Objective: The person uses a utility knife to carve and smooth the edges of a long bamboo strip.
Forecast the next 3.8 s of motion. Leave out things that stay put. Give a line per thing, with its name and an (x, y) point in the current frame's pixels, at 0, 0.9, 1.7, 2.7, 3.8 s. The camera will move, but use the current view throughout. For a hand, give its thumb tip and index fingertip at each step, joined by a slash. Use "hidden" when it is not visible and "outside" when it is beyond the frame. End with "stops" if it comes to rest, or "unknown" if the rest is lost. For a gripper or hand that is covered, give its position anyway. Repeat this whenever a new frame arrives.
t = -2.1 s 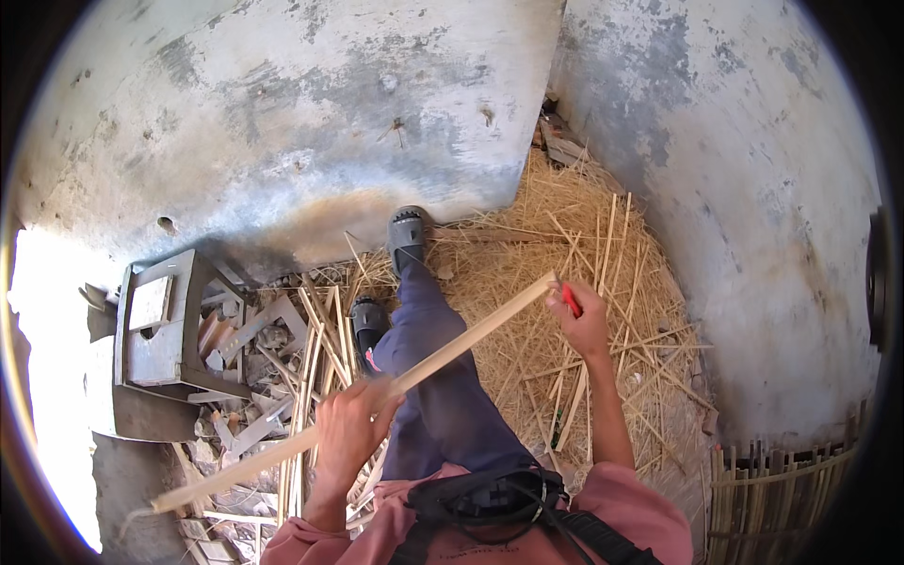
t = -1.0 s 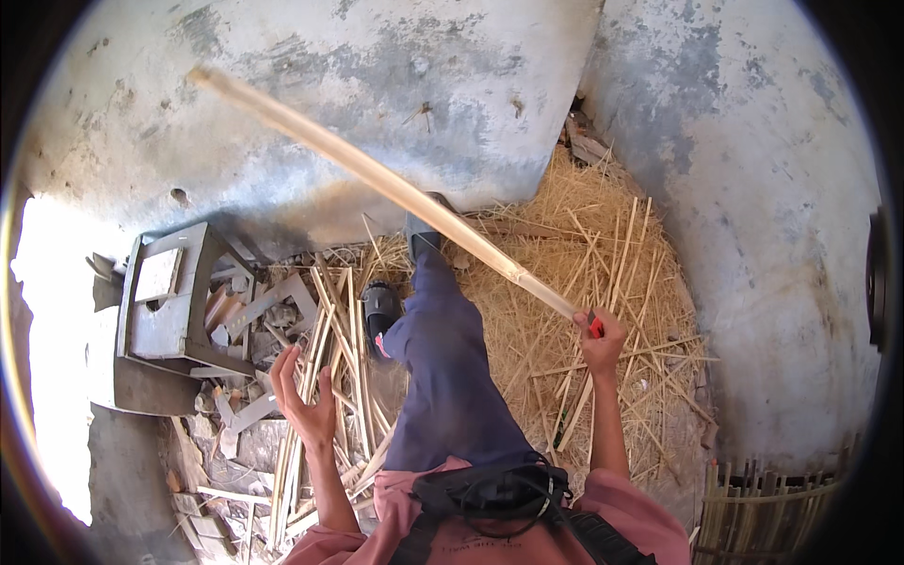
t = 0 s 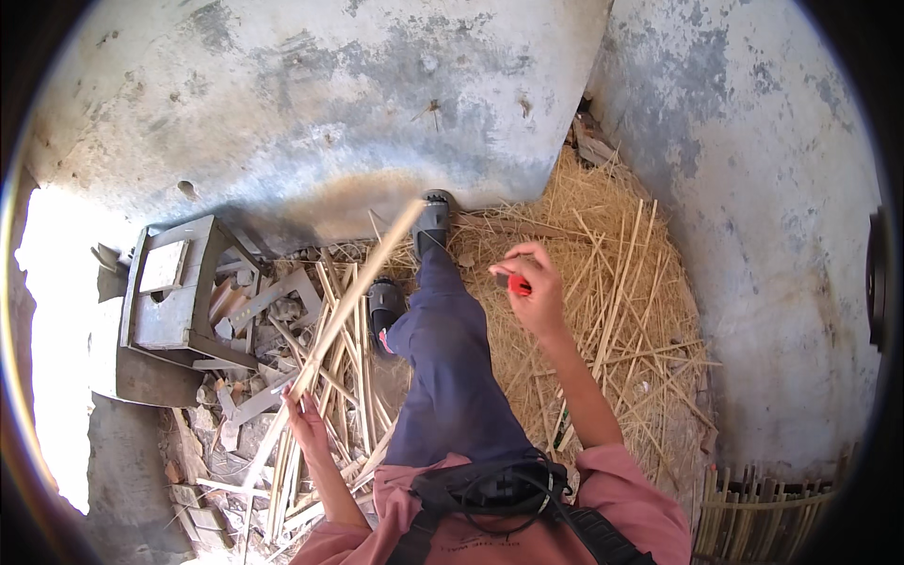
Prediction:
red utility knife: (517, 284) (552, 374) (556, 395) (566, 397) (569, 362)
long bamboo strip: (319, 353) (307, 407) (295, 400) (286, 409) (286, 409)
left hand: (281, 398)/(285, 387) (347, 424)/(325, 419) (325, 408)/(301, 406) (328, 430)/(304, 420) (357, 349)/(358, 346)
right hand: (496, 277)/(495, 263) (551, 382)/(544, 377) (556, 401)/(549, 399) (561, 405)/(559, 401) (556, 360)/(550, 356)

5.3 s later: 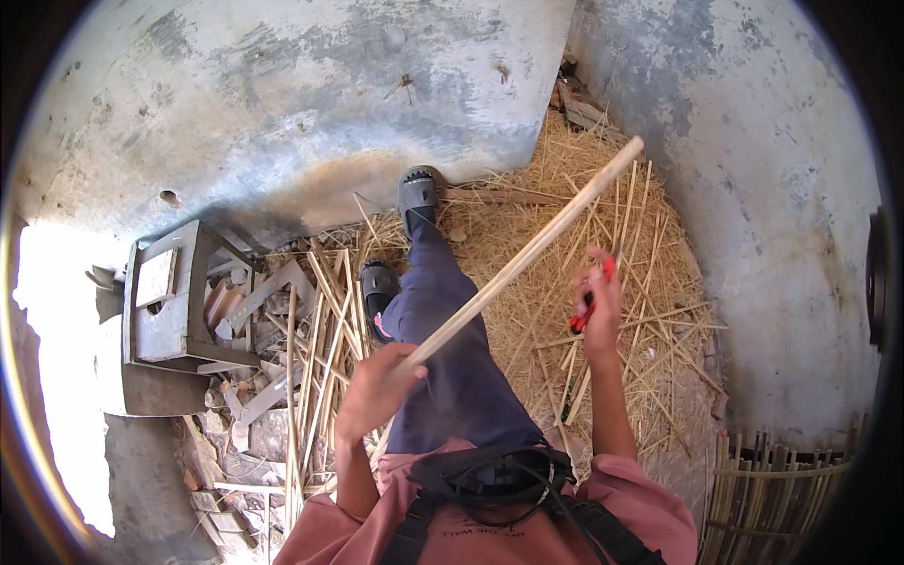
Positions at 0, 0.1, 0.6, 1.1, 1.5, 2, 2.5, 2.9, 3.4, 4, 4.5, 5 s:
red utility knife: (596, 290) (569, 292) (562, 298) (503, 334) (485, 346) (482, 345) (478, 348) (481, 346) (486, 344) (506, 325) (548, 301) (511, 309)
long bamboo strip: (473, 307) (487, 299) (517, 289) (500, 281) (492, 283) (488, 277) (495, 278) (497, 276) (499, 274) (500, 273) (465, 273) (497, 287)
left hand: (422, 369)/(418, 353) (438, 369)/(435, 352) (461, 370)/(461, 354) (474, 371)/(474, 360) (472, 363)/(473, 350) (474, 359)/(460, 359) (474, 360)/(458, 351) (474, 359)/(459, 353) (477, 355)/(466, 350) (476, 362)/(458, 357) (443, 360)/(440, 353) (454, 365)/(457, 364)
right hand: (592, 269)/(589, 250) (558, 284)/(556, 258) (522, 295)/(524, 265) (489, 347)/(495, 321) (476, 359)/(480, 330) (475, 360)/(478, 328) (475, 361)/(479, 332) (477, 358)/(481, 331) (482, 352)/(483, 329) (500, 332)/(503, 312) (534, 306)/(539, 295) (500, 321)/(512, 302)

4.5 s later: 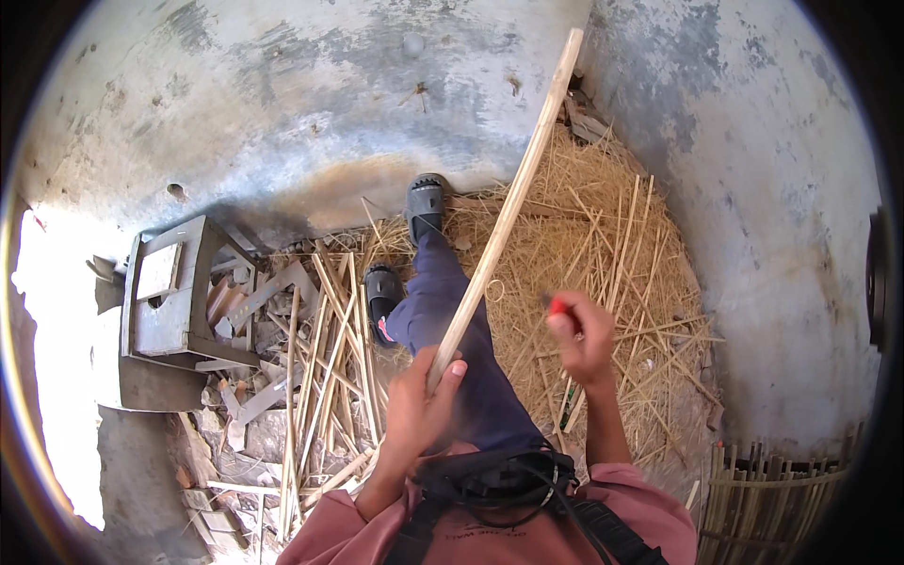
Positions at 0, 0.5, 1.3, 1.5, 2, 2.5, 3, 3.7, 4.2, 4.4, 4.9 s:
red utility knife: (559, 307) (525, 314) (619, 240) (605, 234) (598, 221) (604, 255) (613, 216) (627, 230) (645, 230) (595, 251) (604, 245)
long bamboo strip: (480, 278) (511, 292) (514, 341) (504, 336) (488, 342) (474, 329) (483, 319) (483, 328) (433, 302) (469, 309) (501, 306)
left hand: (456, 362)/(453, 355) (468, 366)/(469, 366) (463, 403)/(460, 408) (455, 404)/(450, 404) (440, 410)/(437, 416) (433, 397)/(424, 400) (432, 396)/(422, 396) (417, 398)/(422, 414) (402, 380)/(415, 388) (432, 378)/(445, 378) (450, 385)/(437, 367)
right hand: (547, 312)/(551, 301) (514, 325)/(525, 306) (610, 239)/(608, 235) (597, 236)/(598, 233) (592, 220)/(594, 217) (583, 259)/(573, 255) (580, 210)/(581, 194) (612, 218)/(609, 212) (633, 213)/(640, 195) (566, 243)/(564, 218) (577, 224)/(570, 203)

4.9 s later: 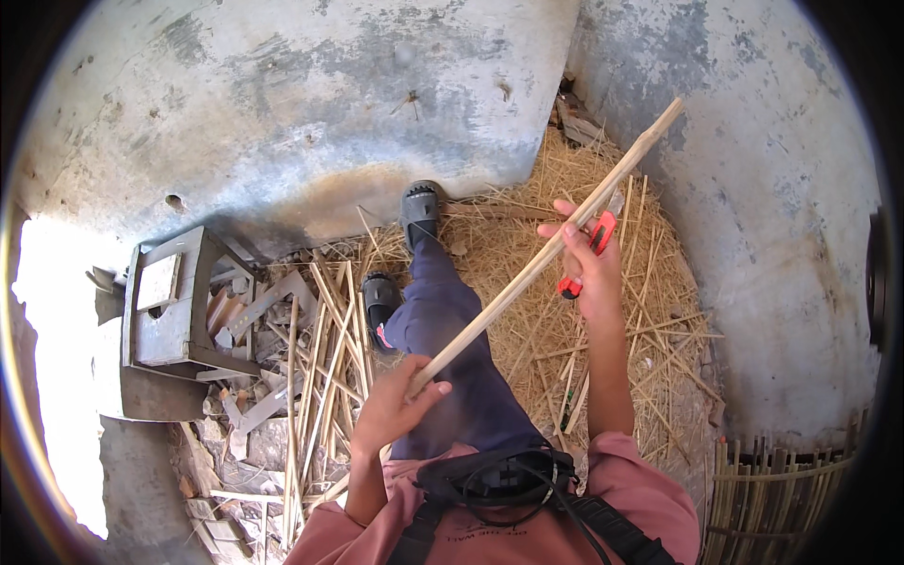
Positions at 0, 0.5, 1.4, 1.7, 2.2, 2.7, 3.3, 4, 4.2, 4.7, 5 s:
red utility knife: (595, 244) (555, 268) (461, 344) (460, 340) (440, 345) (425, 340) (423, 308) (462, 208) (519, 171) (433, 334) (430, 330)
long bamboo strip: (494, 308) (484, 280) (467, 257) (455, 254) (423, 250) (401, 246) (398, 232) (429, 274) (445, 272) (417, 249) (413, 246)
left hand: (447, 387)/(433, 370) (474, 381)/(437, 382) (478, 373)/(464, 353) (478, 375)/(460, 356) (467, 366)/(447, 352) (453, 357)/(422, 349) (424, 335)/(411, 328) (435, 370)/(419, 382) (440, 385)/(422, 392) (441, 350)/(415, 346) (432, 347)/(414, 347)
right hand: (567, 225)/(559, 205) (543, 273)/(533, 261) (453, 359)/(458, 337) (453, 356)/(455, 331) (440, 365)/(441, 337) (427, 361)/(429, 331) (426, 321)/(427, 301) (455, 220)/(459, 214) (510, 183)/(505, 189) (433, 347)/(436, 329) (430, 341)/(433, 323)

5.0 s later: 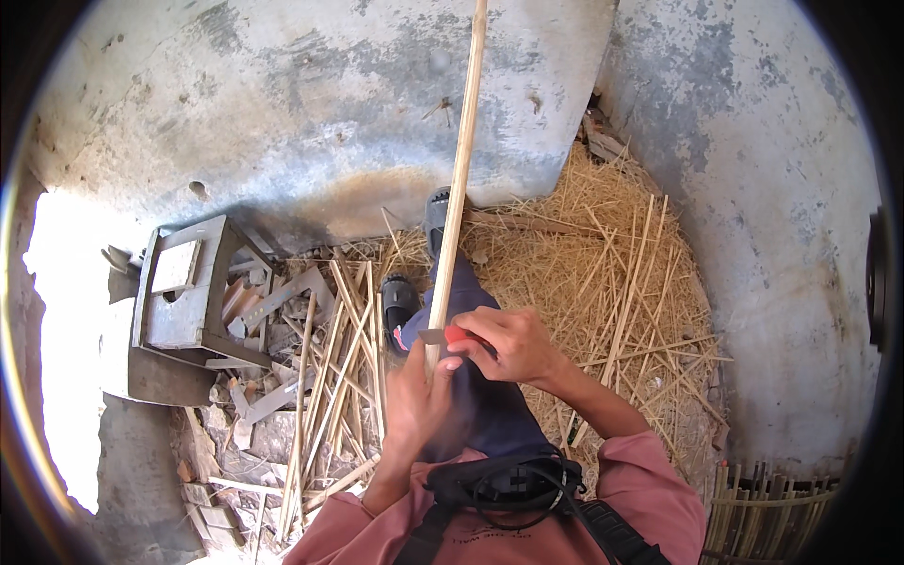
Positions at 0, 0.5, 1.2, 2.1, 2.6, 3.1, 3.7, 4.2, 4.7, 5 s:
red utility knife: (455, 335) (546, 203) (579, 247) (608, 334) (584, 351) (585, 356) (584, 358) (582, 356) (586, 334) (565, 331)
long bamboo strip: (449, 251) (532, 316) (530, 308) (597, 330) (593, 337) stops
long bamboo strip: (374, 353) (374, 353) (374, 353) (374, 353) (374, 353) (375, 371) (390, 418) (381, 383) (373, 365) (375, 364)
left hand: (457, 352)/(437, 351) (479, 410)/(461, 405) (500, 372)/(484, 372) (395, 440)/(373, 433) (385, 434)/(378, 427) (389, 432)/(380, 427) (384, 427)/(373, 419) (392, 434)/(378, 426) (376, 422)/(362, 412) (406, 410)/(385, 391)
right hand: (454, 346)/(459, 328) (541, 206)/(538, 210) (582, 219)/(565, 209) (606, 337)/(603, 343) (576, 351)/(577, 356) (575, 358)/(574, 360) (574, 360)/(575, 362) (573, 359)/(574, 363) (578, 344)/(582, 342) (555, 337)/(559, 336)

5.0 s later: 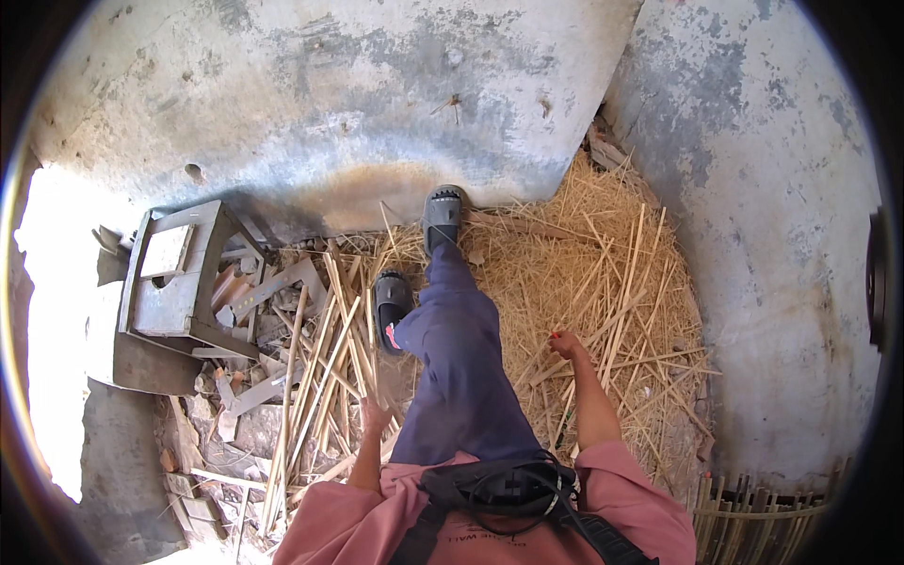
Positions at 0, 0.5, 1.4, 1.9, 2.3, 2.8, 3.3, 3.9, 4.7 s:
red utility knife: (557, 336) (543, 350) (535, 353) (536, 351) (537, 354) (540, 355) stops
wide bamboo strip: hidden hidden (353, 464) (358, 466) (368, 450) (369, 436) stops
pale bamboo strip: hidden hidden hidden hidden hidden hidden hidden (310, 370) (291, 366)
left hand: (394, 409)/(373, 388) (391, 405)/(377, 396) (369, 457)/(361, 440) (369, 470)/(366, 447) (371, 458)/(363, 444) (325, 402)/(324, 400) (337, 329)/(335, 321) (336, 326)/(327, 304) (306, 316)/(291, 294)
right hand: (547, 342)/(550, 341) (536, 356)/(539, 357) (527, 359)/(531, 364) (530, 358)/(532, 359) (531, 360)/(533, 364) (533, 362)/(537, 365) stops

